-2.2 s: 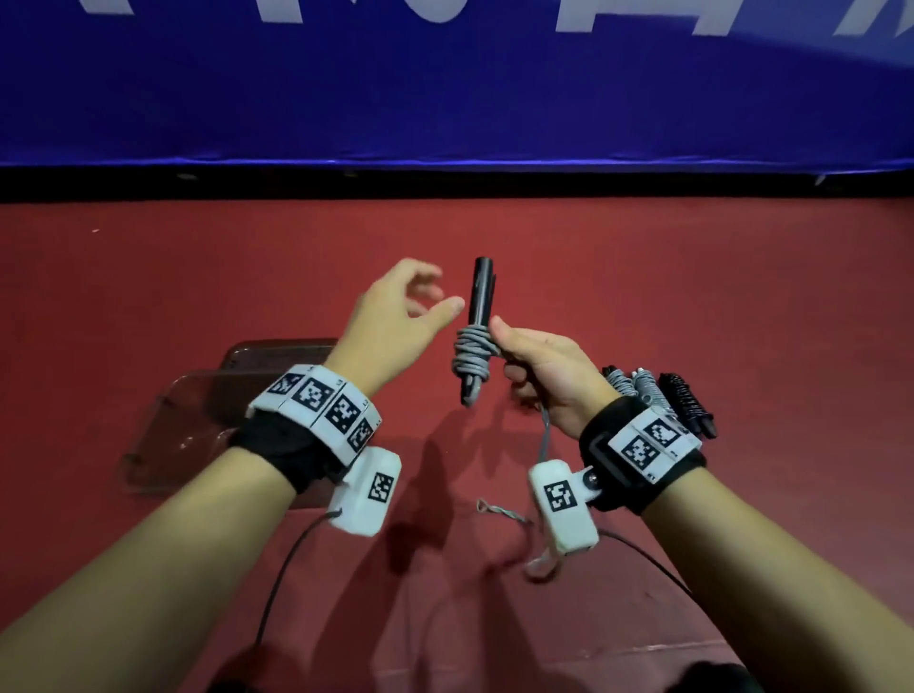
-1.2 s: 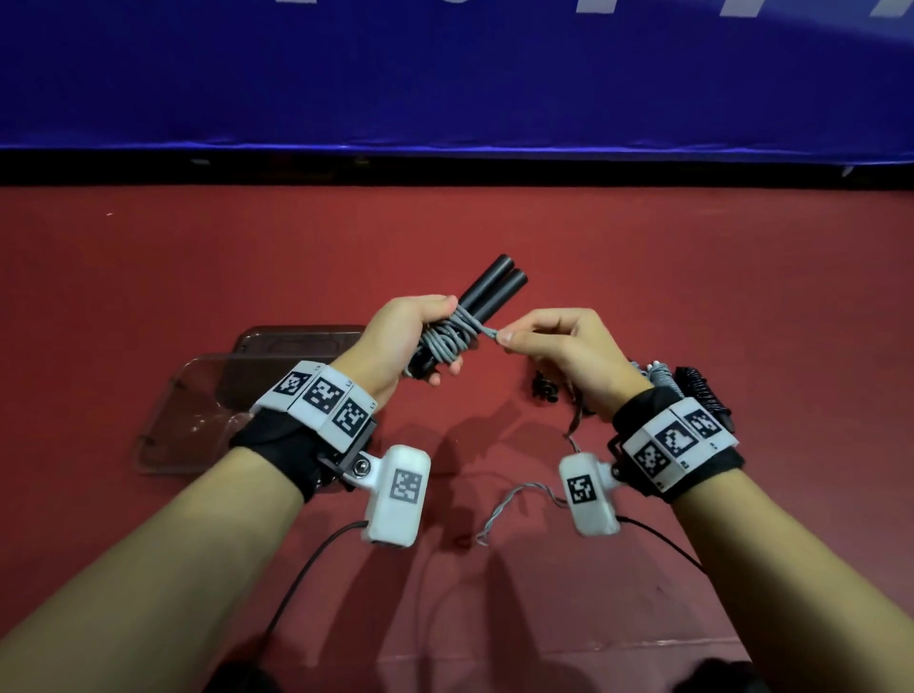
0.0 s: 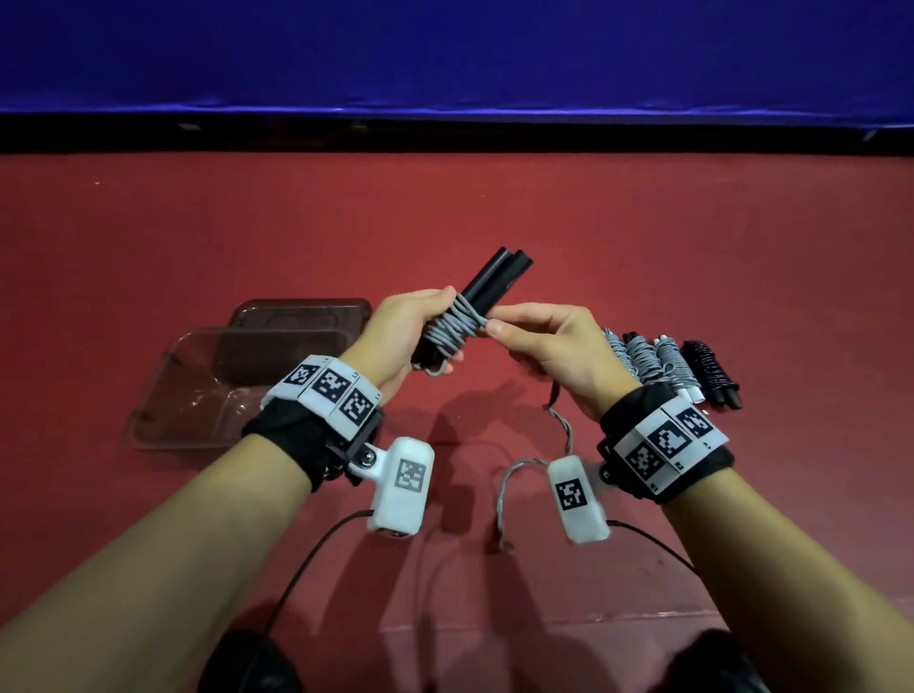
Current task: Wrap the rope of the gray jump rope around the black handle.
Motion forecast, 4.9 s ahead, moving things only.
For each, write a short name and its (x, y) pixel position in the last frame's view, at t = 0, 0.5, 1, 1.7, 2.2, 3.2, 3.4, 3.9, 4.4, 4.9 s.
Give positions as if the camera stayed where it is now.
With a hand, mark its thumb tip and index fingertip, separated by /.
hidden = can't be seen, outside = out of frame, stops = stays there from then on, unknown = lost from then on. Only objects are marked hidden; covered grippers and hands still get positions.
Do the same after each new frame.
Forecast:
gray jump rope with black handles: (466, 316) (486, 327) (474, 333) (504, 324) (482, 346) (508, 348) (486, 344) (485, 331) (481, 350) (485, 355)
left hand: (452, 291)/(470, 310) (486, 279)/(483, 314) (469, 327)/(478, 340) (492, 278)/(496, 312) (476, 340)/(486, 332) (517, 340)/(511, 331) (474, 324)/(489, 338) (505, 333)/(481, 338) (479, 323)/(509, 356) (492, 341)/(492, 338)
right hand: (492, 324)/(489, 317) (497, 308)/(508, 346) (492, 328)/(490, 355) (504, 276)/(522, 334) (498, 329)/(492, 355) (514, 305)/(535, 354) (505, 331)/(505, 355) (507, 331)/(506, 338) (510, 315)/(500, 332) (505, 318)/(507, 346)

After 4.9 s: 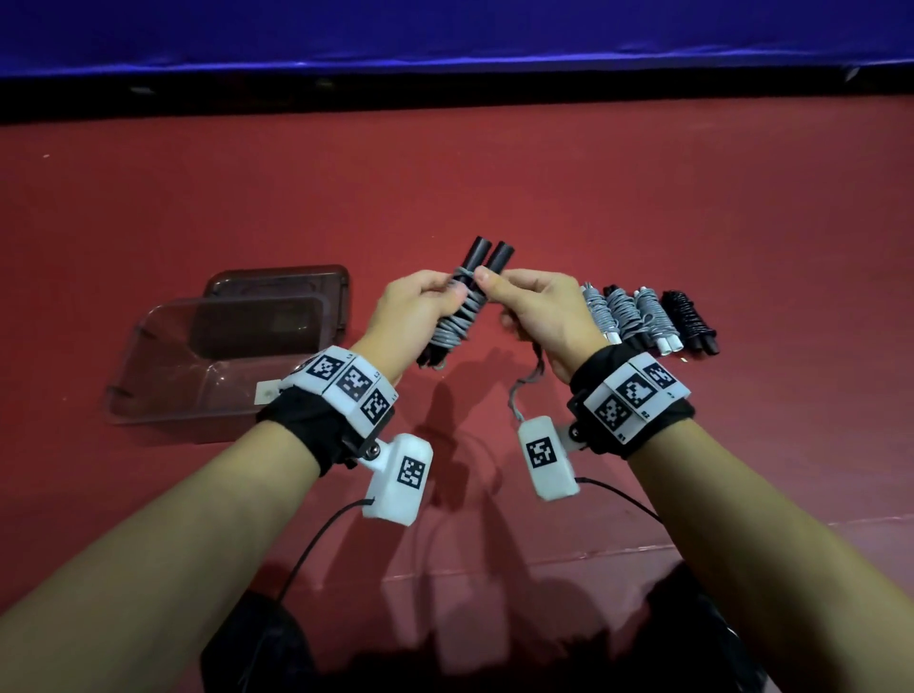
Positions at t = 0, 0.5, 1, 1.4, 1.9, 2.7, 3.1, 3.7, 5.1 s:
gray jump rope with black handles: (460, 307) (437, 308) (434, 308) (455, 297) (444, 300) (441, 305) (447, 318) (462, 323) (449, 323)
left hand: (467, 292)/(467, 291) (439, 257)/(458, 303) (440, 275)/(472, 302) (457, 251)/(447, 276) (441, 273)/(455, 268) (441, 268)/(460, 284) (451, 264)/(475, 297) (485, 282)/(477, 285) (465, 299)/(466, 287)
right hand: (478, 268)/(482, 297) (466, 286)/(458, 281) (481, 284)/(476, 275) (484, 275)/(477, 289) (485, 280)/(483, 272) (486, 293)/(476, 271) (485, 285)/(480, 276) (484, 274)/(517, 308) (482, 282)/(477, 309)

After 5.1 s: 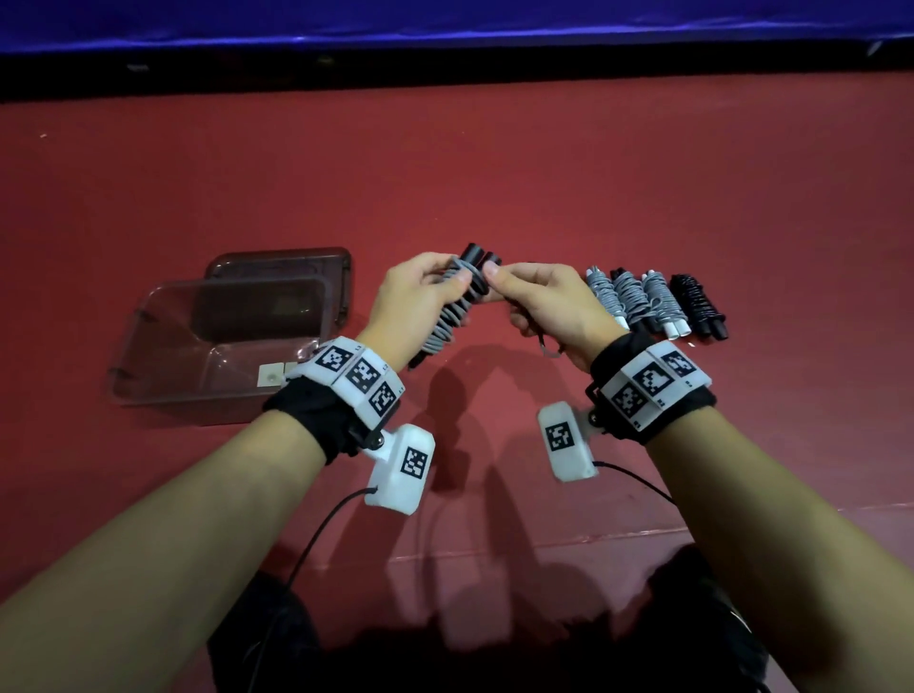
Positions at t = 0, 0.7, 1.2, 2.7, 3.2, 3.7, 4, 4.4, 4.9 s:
gray jump rope with black handles: (453, 304) (444, 312) (450, 317) (441, 322) (452, 327) (443, 331) (441, 336) (445, 342) (450, 342)
left hand: (469, 280)/(471, 267) (448, 241)/(481, 279) (459, 271)/(479, 305) (434, 268)/(471, 289) (429, 274)/(438, 272) (463, 261)/(449, 285) (451, 263)/(441, 291) (463, 274)/(457, 299) (457, 275)/(444, 296)
right hand: (487, 262)/(482, 291) (491, 280)/(483, 266) (486, 282)/(461, 286) (485, 277)/(466, 287) (483, 287)/(467, 286) (468, 294)/(466, 283) (467, 309)/(470, 295) (465, 310)/(489, 282) (469, 313)/(466, 293)

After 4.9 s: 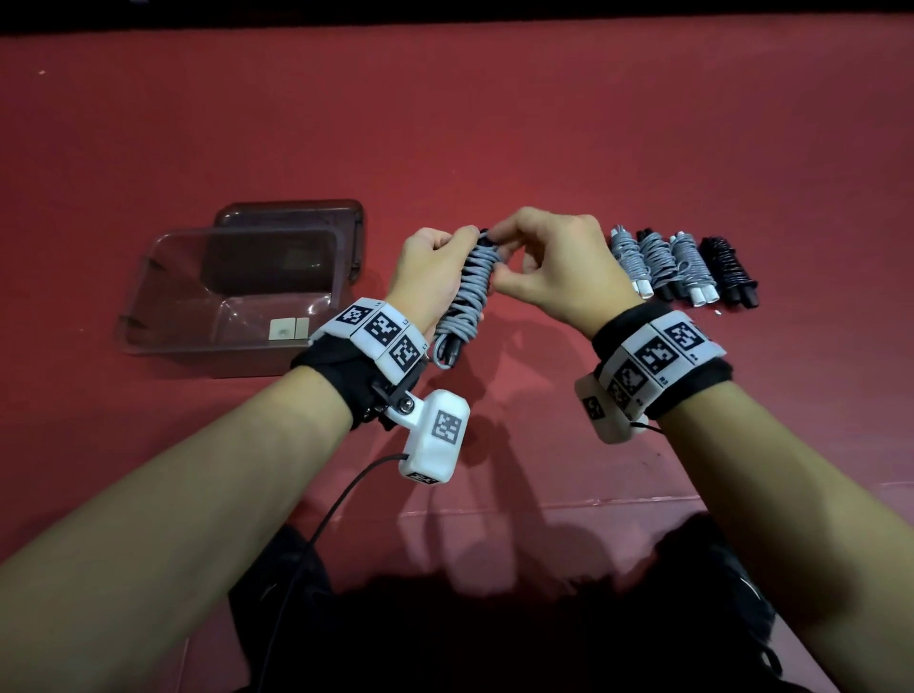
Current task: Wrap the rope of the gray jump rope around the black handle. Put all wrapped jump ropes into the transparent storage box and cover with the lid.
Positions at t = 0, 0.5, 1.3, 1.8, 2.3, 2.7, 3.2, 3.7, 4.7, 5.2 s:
gray jump rope with black handles: (468, 297) (461, 291) (458, 269) (453, 285) (480, 309) (458, 330) (457, 321) (459, 334) (533, 270) (496, 243)
left hand: (478, 226)/(463, 248) (478, 226)/(457, 237) (470, 225)/(475, 206) (480, 235)/(461, 251) (492, 244)/(488, 264) (483, 267)/(468, 289) (495, 258)/(475, 282) (510, 274)/(490, 306) (559, 268)/(542, 247) (502, 227)/(500, 237)
right hand: (490, 266)/(487, 245) (492, 253)/(491, 243) (483, 253)/(480, 249) (488, 266)/(483, 255) (504, 269)/(483, 265) (490, 309)/(471, 292) (488, 298)/(481, 304) (502, 324)/(485, 317) (541, 273)/(531, 267) (559, 226)/(566, 234)

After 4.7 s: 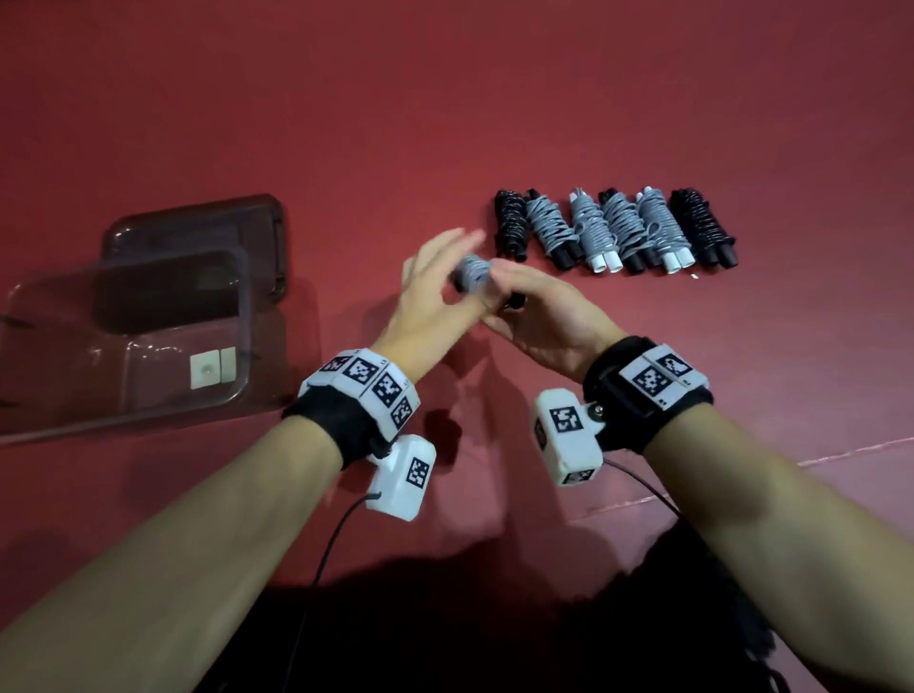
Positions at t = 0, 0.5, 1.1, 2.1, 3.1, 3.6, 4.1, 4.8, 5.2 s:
gray jump rope with black handles: (476, 276) (434, 236) (409, 244) (82, 353) hidden hidden (97, 375) hidden hidden
black wrapped jump rope: (511, 224) (509, 220) (467, 238) (144, 348) (172, 377) (175, 376) (193, 362) stops
left hand: (504, 274)/(484, 243) (438, 215)/(438, 227) (407, 225)/(407, 235) (66, 323)/(68, 337) unknown
right hand: (486, 276)/(475, 267) (507, 203)/(517, 210) (449, 233)/(470, 242) (85, 363)/(147, 341) (133, 377)/(186, 364) (144, 376)/(190, 355) (124, 330)/(145, 335) (597, 199)/(600, 212) (575, 228)/(604, 224)

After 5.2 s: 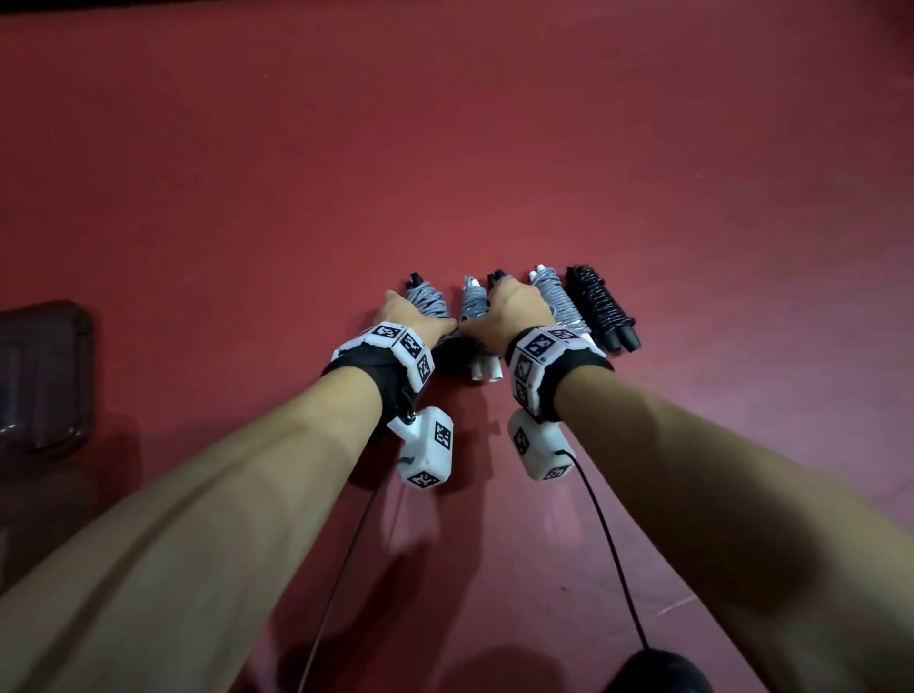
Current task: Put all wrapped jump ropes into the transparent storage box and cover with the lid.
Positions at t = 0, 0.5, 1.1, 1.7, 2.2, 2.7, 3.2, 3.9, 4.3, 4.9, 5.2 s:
gray jump rope with black handles: (430, 306) (388, 342) outside outside outside outside outside outside outside hidden hidden
gray jump rope with white handles: (478, 326) (438, 368) outside outside outside outside outside outside outside hidden hidden
left hand: (468, 319)/(411, 308) (414, 360)/(370, 325) outside outside unknown
right hand: (463, 318)/(496, 311) (413, 373)/(452, 350) outside outside unknown

